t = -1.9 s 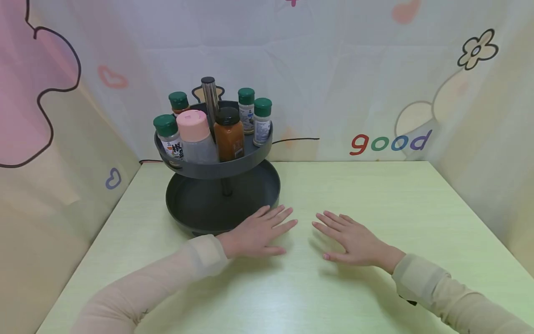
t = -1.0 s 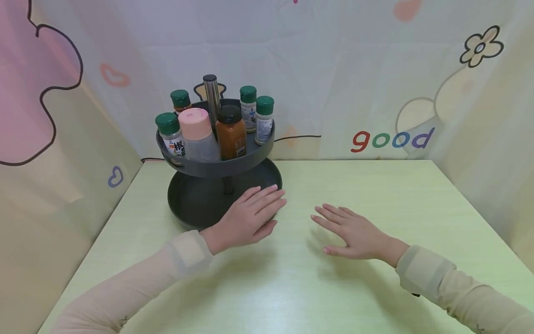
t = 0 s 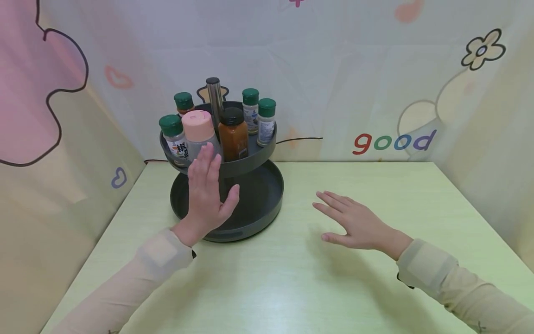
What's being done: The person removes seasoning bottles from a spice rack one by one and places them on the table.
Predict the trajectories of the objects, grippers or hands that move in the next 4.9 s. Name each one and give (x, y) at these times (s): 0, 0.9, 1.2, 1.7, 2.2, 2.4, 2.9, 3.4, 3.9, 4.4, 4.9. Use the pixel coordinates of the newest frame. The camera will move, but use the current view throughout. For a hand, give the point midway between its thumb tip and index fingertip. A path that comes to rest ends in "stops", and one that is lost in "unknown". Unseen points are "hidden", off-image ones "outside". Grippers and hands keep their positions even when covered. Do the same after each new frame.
left hand: (234, 172) (194, 150) (188, 147) (189, 144) unknown
right hand: (316, 217) (317, 208) (316, 204) (314, 192) (310, 177) (308, 173) (301, 159) (292, 145) (284, 133) (275, 129) (269, 127)

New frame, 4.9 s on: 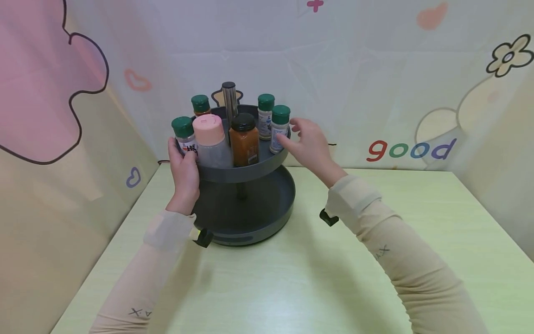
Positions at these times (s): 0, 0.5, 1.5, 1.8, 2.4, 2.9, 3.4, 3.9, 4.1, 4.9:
small green-capped seasoning bottle with white label: (279, 129) (280, 129) (279, 128) (278, 126) (282, 117) (288, 115) (303, 117) (310, 127) (312, 130) (317, 148)
right hand: (283, 132) (280, 133) (280, 134) (278, 131) (281, 123) (288, 119) (300, 118) (306, 128) (308, 131) (314, 148)

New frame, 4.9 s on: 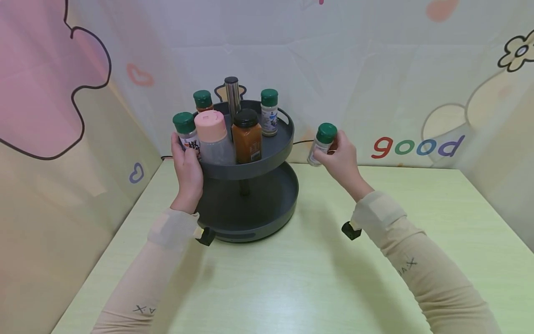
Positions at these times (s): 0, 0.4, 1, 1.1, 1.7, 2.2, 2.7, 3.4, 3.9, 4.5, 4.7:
small green-capped seasoning bottle with white label: (321, 145) (323, 150) (324, 162) (325, 164) (326, 174) (327, 182) (327, 187) (328, 193) stops
right hand: (318, 145) (320, 151) (321, 161) (321, 163) (323, 172) (324, 179) (324, 184) (325, 190) stops

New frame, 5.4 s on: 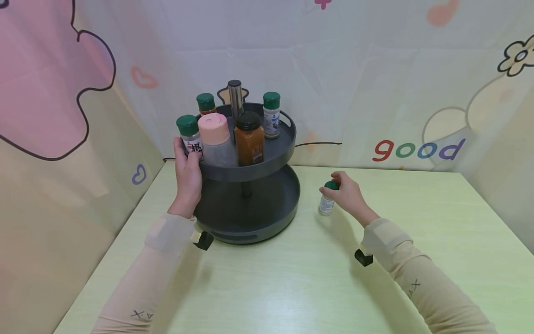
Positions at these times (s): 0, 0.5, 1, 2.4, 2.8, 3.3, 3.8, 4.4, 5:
right hand: (324, 181) (324, 171) (318, 157) (299, 130) (296, 124) (291, 115) (284, 109) (277, 108) (272, 113)

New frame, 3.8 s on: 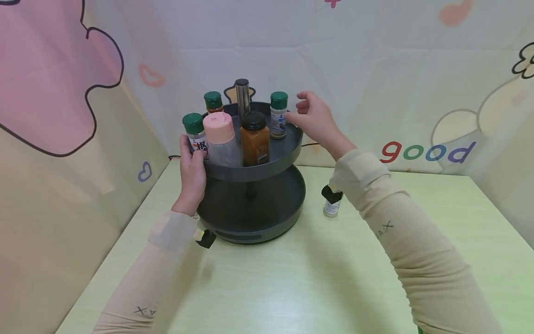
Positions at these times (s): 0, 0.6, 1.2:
right hand: (291, 109) (284, 108) (279, 113)

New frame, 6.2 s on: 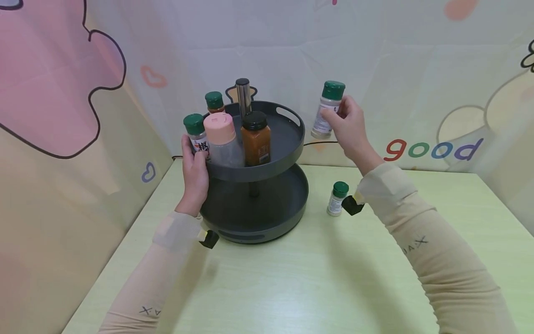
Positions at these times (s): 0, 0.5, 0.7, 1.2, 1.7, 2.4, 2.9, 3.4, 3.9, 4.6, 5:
green-capped seasoning bottle with blue and white label: (328, 109) (335, 120) (338, 123) (344, 136) (350, 149) (360, 165) (365, 173) (366, 181) (363, 190) (361, 197) (359, 200)
right hand: (323, 108) (331, 118) (333, 121) (339, 133) (345, 147) (353, 160) (358, 169) (360, 178) (358, 186) (354, 193) (353, 195)

